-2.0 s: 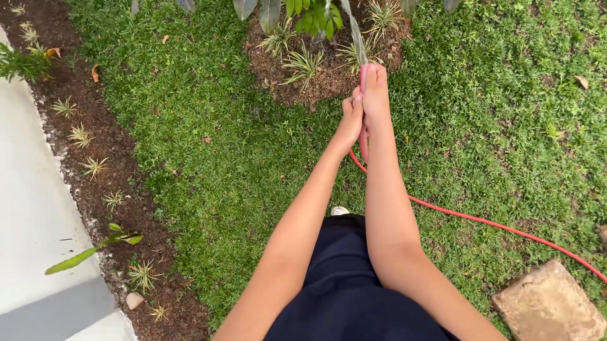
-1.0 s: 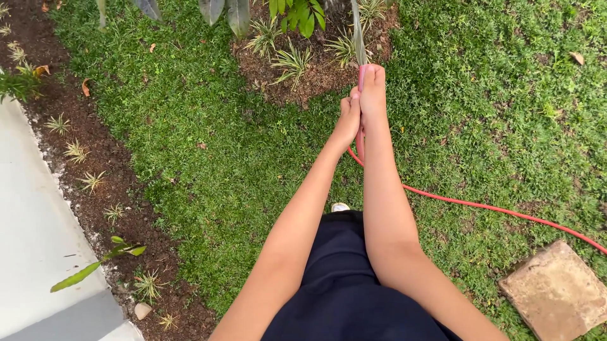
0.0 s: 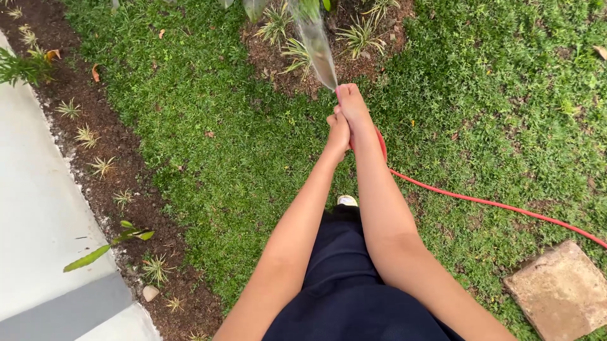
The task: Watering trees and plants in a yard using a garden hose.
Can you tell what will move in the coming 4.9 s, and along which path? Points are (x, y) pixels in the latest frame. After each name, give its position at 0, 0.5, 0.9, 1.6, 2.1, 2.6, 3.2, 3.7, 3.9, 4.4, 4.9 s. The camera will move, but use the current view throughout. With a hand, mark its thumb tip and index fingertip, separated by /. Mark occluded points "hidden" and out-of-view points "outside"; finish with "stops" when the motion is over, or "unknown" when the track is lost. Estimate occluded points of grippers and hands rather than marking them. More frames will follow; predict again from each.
red garden hose: (413, 181) (425, 177) (428, 177) (420, 178) (406, 176) (403, 176) (416, 184) (417, 180) (425, 183) (420, 183) (412, 179)
left hand: (338, 106)/(344, 116) (374, 115)/(378, 125) (365, 95)/(368, 102) (356, 121)/(369, 130) (324, 111)/(342, 115) (323, 113)/(336, 120) (336, 122)/(337, 124) (341, 120)/(344, 122) (341, 120)/(344, 122) (346, 118)/(349, 119) (359, 98)/(350, 95)
right hand: (340, 85)/(338, 88) (382, 96)/(381, 101) (374, 73)/(372, 75) (367, 102)/(369, 106) (333, 90)/(337, 92) (324, 92)/(327, 96) (373, 101)/(375, 106) (359, 99)/(359, 105) (374, 105)/(373, 109) (369, 90)/(369, 96) (355, 80)/(355, 85)

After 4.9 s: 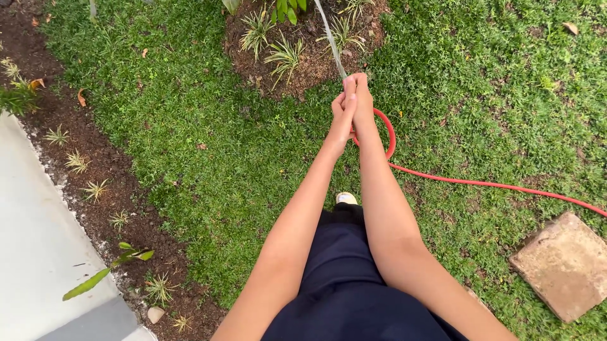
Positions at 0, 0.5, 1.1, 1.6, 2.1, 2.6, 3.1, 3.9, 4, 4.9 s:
red garden hose: (410, 171) (410, 173) (411, 173) (412, 172) (412, 173) (406, 174) (393, 175) (403, 179) (404, 179) (417, 179)
left hand: (352, 95)/(343, 93) (357, 98)/(346, 95) (358, 99)/(348, 99) (360, 96)/(351, 97) (359, 97)/(351, 97) (341, 100)/(335, 104) (317, 101)/(313, 103) (325, 93)/(319, 93) (328, 91)/(322, 92) (350, 86)/(341, 80)
right hand: (346, 78)/(348, 83) (352, 80)/(351, 84) (355, 84)/(354, 87) (361, 82)/(357, 88) (360, 82)/(356, 87) (340, 89)/(340, 93) (315, 87)/(317, 91) (322, 78)/(324, 81) (326, 75)/(327, 78) (349, 65)/(348, 69)

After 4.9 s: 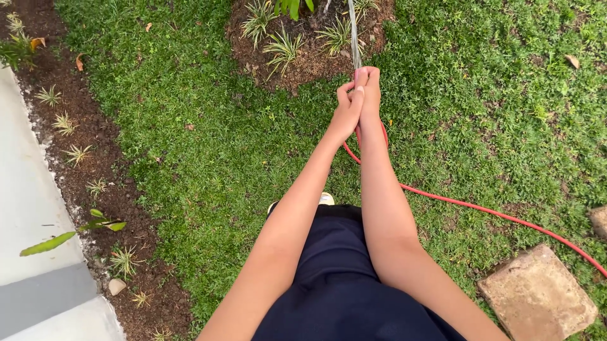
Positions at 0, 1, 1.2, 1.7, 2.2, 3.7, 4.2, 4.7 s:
left hand: (360, 88)/(351, 82) (347, 89)/(337, 82) (341, 88)/(331, 83) (339, 91)/(330, 90) (348, 90)/(339, 84) (349, 93)/(344, 89) (370, 94)/(365, 83) (355, 91)/(348, 81)
right hand: (362, 68)/(360, 72) (344, 68)/(344, 72) (337, 69)/(338, 72) (335, 76)/(336, 80) (347, 72)/(347, 76) (348, 84)/(345, 90) (370, 78)/(367, 81) (353, 76)/(352, 79)

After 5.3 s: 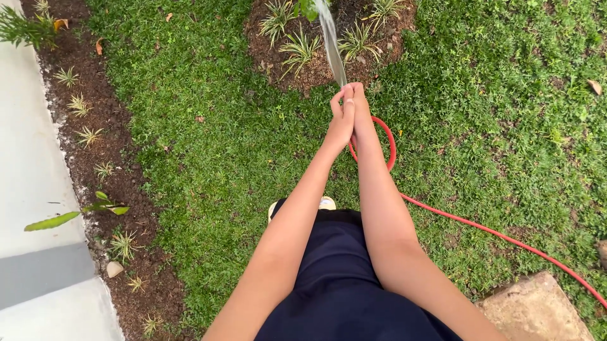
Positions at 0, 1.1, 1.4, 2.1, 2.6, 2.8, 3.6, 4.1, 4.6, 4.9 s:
red garden hose: (414, 201) (427, 204) (424, 203) (413, 202) (421, 203) (429, 206) (419, 201) (412, 205) stops
left hand: (349, 98)/(342, 89) (381, 100)/(373, 92) (371, 101)/(364, 91) (351, 97)/(346, 86) (369, 98)/(366, 87) (383, 102)/(379, 89) (361, 106)/(353, 102) (343, 108)/(335, 106) (344, 108)/(339, 101) (346, 107)/(341, 99)
right hand: (346, 86)/(344, 89) (380, 89)/(375, 91) (369, 86)/(366, 90) (350, 80)/(350, 84) (369, 83)/(369, 86) (382, 86)/(382, 88) (360, 97)/(356, 102) (341, 98)/(340, 102) (345, 95)/(342, 98) (347, 94)/(345, 96)

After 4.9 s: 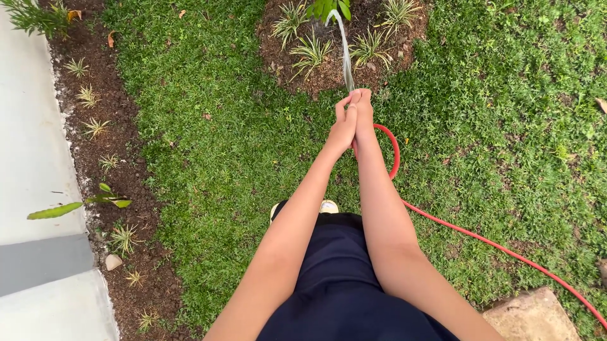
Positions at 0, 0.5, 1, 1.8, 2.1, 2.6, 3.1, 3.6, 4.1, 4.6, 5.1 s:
red garden hose: (414, 207) (415, 208) (420, 207) (430, 209) (428, 208) (417, 205) (415, 208) (420, 207) (419, 204) (417, 204) (426, 204)
left hand: (353, 104)/(348, 97) (354, 104)/(348, 103) (371, 108)/(367, 109) (393, 109)/(387, 100) (387, 106)/(381, 97) (360, 102)/(354, 96) (354, 103)/(347, 97) (366, 104)/(360, 95) (364, 104)/(357, 94) (358, 105)/(351, 104) (379, 106)/(372, 108)
right hand: (355, 91)/(352, 94) (356, 96)/(351, 100) (372, 101)/(369, 104) (395, 96)/(392, 97) (388, 91)/(386, 93) (360, 88)/(356, 92) (354, 90)/(351, 93) (366, 88)/(362, 91) (362, 87)/(360, 90) (355, 96)/(354, 100) (379, 98)/(375, 103)

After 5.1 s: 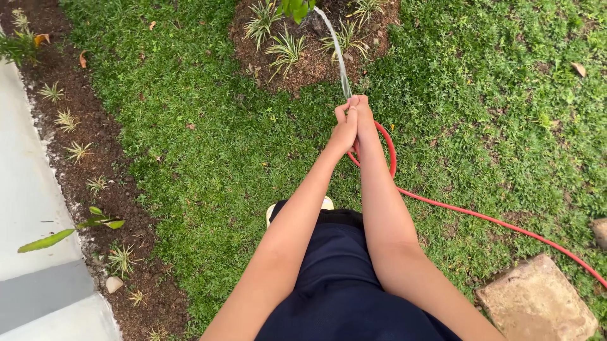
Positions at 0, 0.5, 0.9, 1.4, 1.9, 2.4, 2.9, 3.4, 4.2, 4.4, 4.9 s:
red garden hose: (412, 194) (416, 197) (416, 200) (416, 199) (421, 200) (424, 198) (420, 202) stops
left hand: (353, 103)/(348, 105) (362, 104)/(355, 98) (359, 104)/(353, 97) (363, 103)/(356, 96) (371, 104)/(364, 96) (367, 101)/(358, 101) (351, 100)/(343, 100) (350, 97)/(343, 94) (357, 95)/(349, 86) (356, 94)/(349, 86) (354, 97)/(347, 91)
right hand: (353, 95)/(350, 101) (361, 91)/(359, 96) (358, 90)/(357, 94) (360, 89)/(361, 92) (369, 89)/(367, 93) (364, 93)/(360, 98) (347, 92)/(345, 95) (348, 85)/(347, 88) (357, 75)/(354, 78) (356, 75)/(355, 77) (354, 83)/(351, 88)

